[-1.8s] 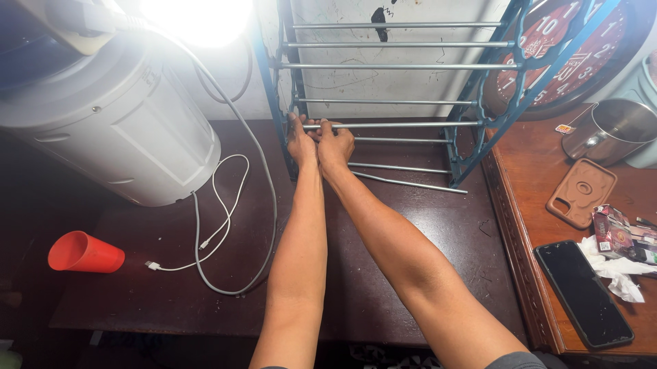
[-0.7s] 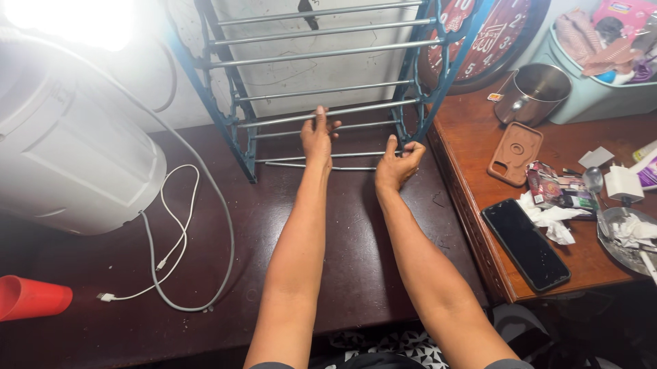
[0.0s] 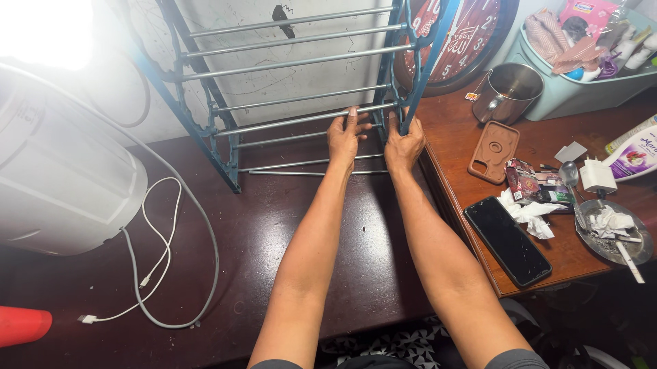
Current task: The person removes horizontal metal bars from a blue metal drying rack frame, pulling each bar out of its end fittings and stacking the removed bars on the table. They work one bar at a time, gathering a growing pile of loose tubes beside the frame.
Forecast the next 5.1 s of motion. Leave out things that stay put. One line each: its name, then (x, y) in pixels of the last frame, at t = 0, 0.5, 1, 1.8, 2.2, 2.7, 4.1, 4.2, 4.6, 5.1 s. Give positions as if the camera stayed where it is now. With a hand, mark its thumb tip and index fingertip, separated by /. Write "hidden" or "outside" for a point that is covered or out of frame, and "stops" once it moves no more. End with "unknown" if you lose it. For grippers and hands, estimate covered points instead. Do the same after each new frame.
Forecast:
silver metal bar: (306, 119) (306, 119) (306, 119) (307, 119) (306, 118) (300, 129) (294, 163) (293, 161) (294, 163) hidden
blue rack frame: (303, 67) (303, 68) (302, 67) (302, 65) (303, 67) (304, 67) (304, 81) stops
left hand: (353, 110)/(358, 109) (352, 107)/(359, 112) (350, 107)/(357, 113) (350, 104)/(353, 114) (346, 105)/(350, 109) (338, 119)/(343, 129) (330, 173)/(319, 157) (331, 179)/(317, 152) (316, 173)/(312, 162) (316, 171)/(318, 162)
right hand: (391, 115)/(400, 108) (394, 113)/(400, 104) (392, 114)/(397, 107) (393, 113)/(398, 105) (394, 113)/(399, 106) (392, 120)/(401, 108) (348, 171)/(344, 167) (346, 169)/(342, 164) (331, 179)/(336, 155) (344, 175)/(345, 165)

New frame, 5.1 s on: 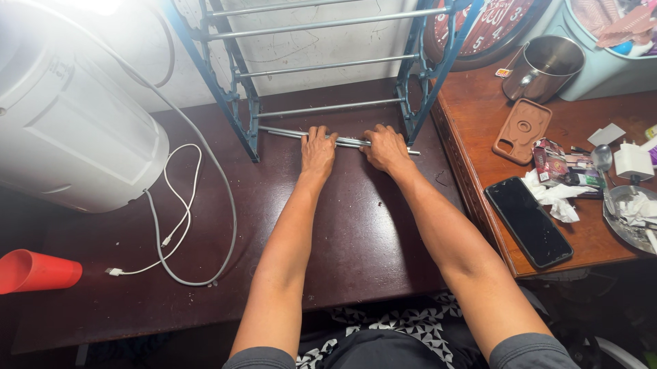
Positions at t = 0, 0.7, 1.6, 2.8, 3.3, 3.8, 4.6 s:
bundle of silver metal bars: (339, 140) (338, 142) (339, 156) (340, 132) stops
left hand: (334, 145)/(337, 135) (335, 139)/(333, 125) (331, 150)/(330, 147) (365, 121)/(363, 116) (388, 107)/(386, 92) (376, 112)/(379, 100) (372, 113)/(377, 104)
right hand: (362, 150)/(363, 140) (350, 157)/(360, 151) (347, 167)/(350, 161) (397, 126)/(428, 115) (402, 122)/(411, 122) (403, 121)/(410, 129) (407, 121)/(414, 129)

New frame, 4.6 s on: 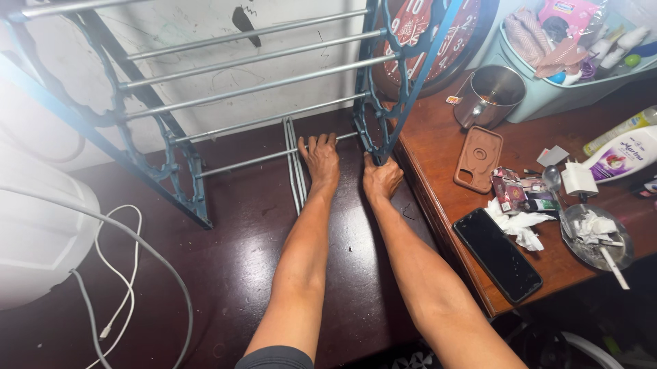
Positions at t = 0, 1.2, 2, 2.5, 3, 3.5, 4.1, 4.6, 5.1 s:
silver metal bar: (278, 155) (286, 158) (287, 156) (289, 154) (286, 154) (298, 153) (294, 161) (289, 172) (305, 163)
blue rack frame: (264, 84) (269, 83) (267, 71) stops
left hand: (330, 147)/(334, 136) (294, 154)/(286, 146) (210, 165)/(220, 164) (196, 160)/(204, 155) (194, 161)/(200, 156) (209, 157)/(218, 156) (222, 195)/(230, 187) (234, 212)/(243, 204) (283, 204)/(284, 207)
right hand: (366, 154)/(373, 161) (360, 153)/(403, 139) (261, 166)/(258, 153) (256, 163)/(252, 157) (269, 156)/(266, 154) (274, 158)/(271, 157) (279, 172)/(282, 160) (274, 178)/(287, 164) (294, 185)/(302, 171)

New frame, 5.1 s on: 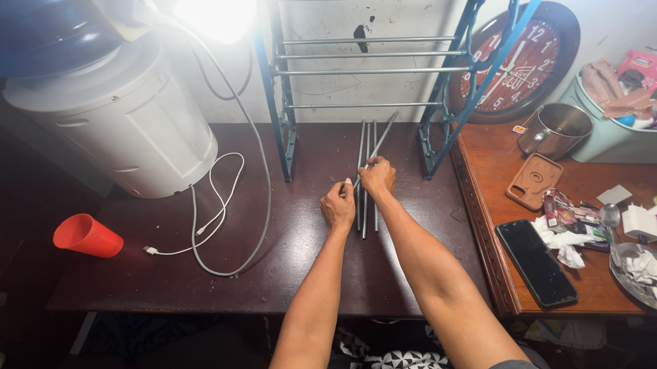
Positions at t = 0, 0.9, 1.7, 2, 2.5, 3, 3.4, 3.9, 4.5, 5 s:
bundle of silver metal bars: (366, 179) (371, 177) (369, 174) (369, 154) stops
silver metal bar: (375, 153) (379, 176) (373, 175) hidden hidden hidden hidden hidden hidden hidden
left hand: (349, 180)/(348, 185) (358, 182)/(353, 176) (359, 167)/(355, 166) (333, 135)/(335, 140) (285, 103)/(290, 107) (283, 103)/(284, 105) stops
right hand: (360, 170)/(369, 161) (381, 184)/(382, 175) (378, 167)/(381, 165) (364, 144)/(367, 144) (308, 107)/(311, 114) (296, 102)/(298, 114) stops

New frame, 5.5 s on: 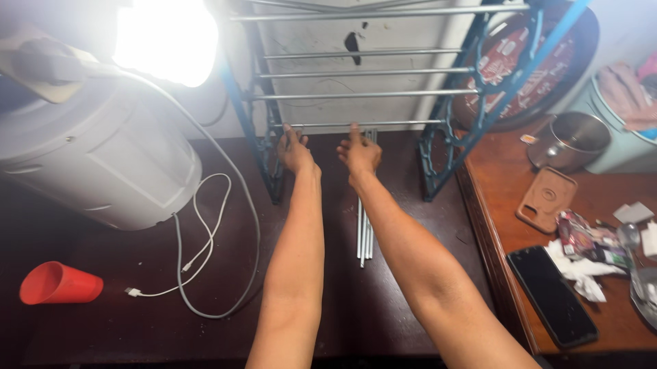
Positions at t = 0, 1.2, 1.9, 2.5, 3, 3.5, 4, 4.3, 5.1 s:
silver metal bar: (361, 124) (353, 124) (349, 126) (348, 123) (347, 125) (348, 129) (348, 126) (355, 125) (361, 125)
blue rack frame: (362, 92) (354, 86) (352, 87) (351, 84) (352, 85) (354, 84) (357, 84) (357, 84) (363, 85)
left hand: (286, 123)/(288, 131) (432, 127)/(433, 113) (432, 121)/(432, 120) (435, 128)/(425, 125) (427, 132)/(424, 125) (420, 139)/(421, 138) (399, 133)/(406, 127) (377, 128)/(373, 118) (269, 111)/(274, 120)
right hand: (353, 124)/(346, 139) (456, 119)/(448, 123) (445, 118)/(441, 117) (444, 118)/(437, 115) (444, 118)/(438, 118) (448, 124)/(442, 136) (450, 171)/(441, 171) (388, 146)/(382, 146) (298, 112)/(298, 119)

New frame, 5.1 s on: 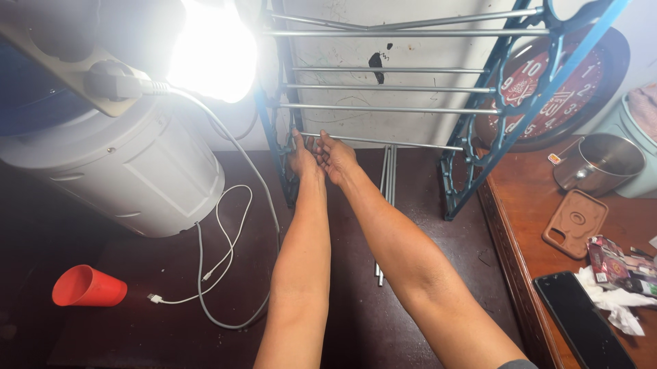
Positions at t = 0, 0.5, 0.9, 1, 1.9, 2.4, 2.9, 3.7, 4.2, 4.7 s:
bundle of silver metal bars: (388, 200) (388, 200) (388, 200) (388, 200) (388, 200) (388, 200) (388, 200) (387, 214) stops
silver metal bar: (382, 141) (383, 141) (383, 143) (383, 144) (380, 150) (353, 163) (356, 194) (372, 207) (375, 207) (379, 210)
left hand: (292, 126)/(296, 134) (291, 125)/(297, 124) (291, 126)/(294, 125) (290, 126)/(293, 124) (297, 131)/(299, 139) (307, 151)/(326, 159) (362, 182)/(363, 191) (374, 205)/(370, 204) (377, 207)/(372, 207) (384, 209)/(377, 208)
right hand: (320, 127)/(320, 134) (319, 129)/(316, 134) (321, 129)/(316, 135) (320, 131)/(317, 132) (337, 137)/(331, 148) (332, 164)/(323, 175) (342, 205)/(340, 217) (395, 218)/(398, 216) (387, 218)/(391, 211) (386, 217)/(388, 211)

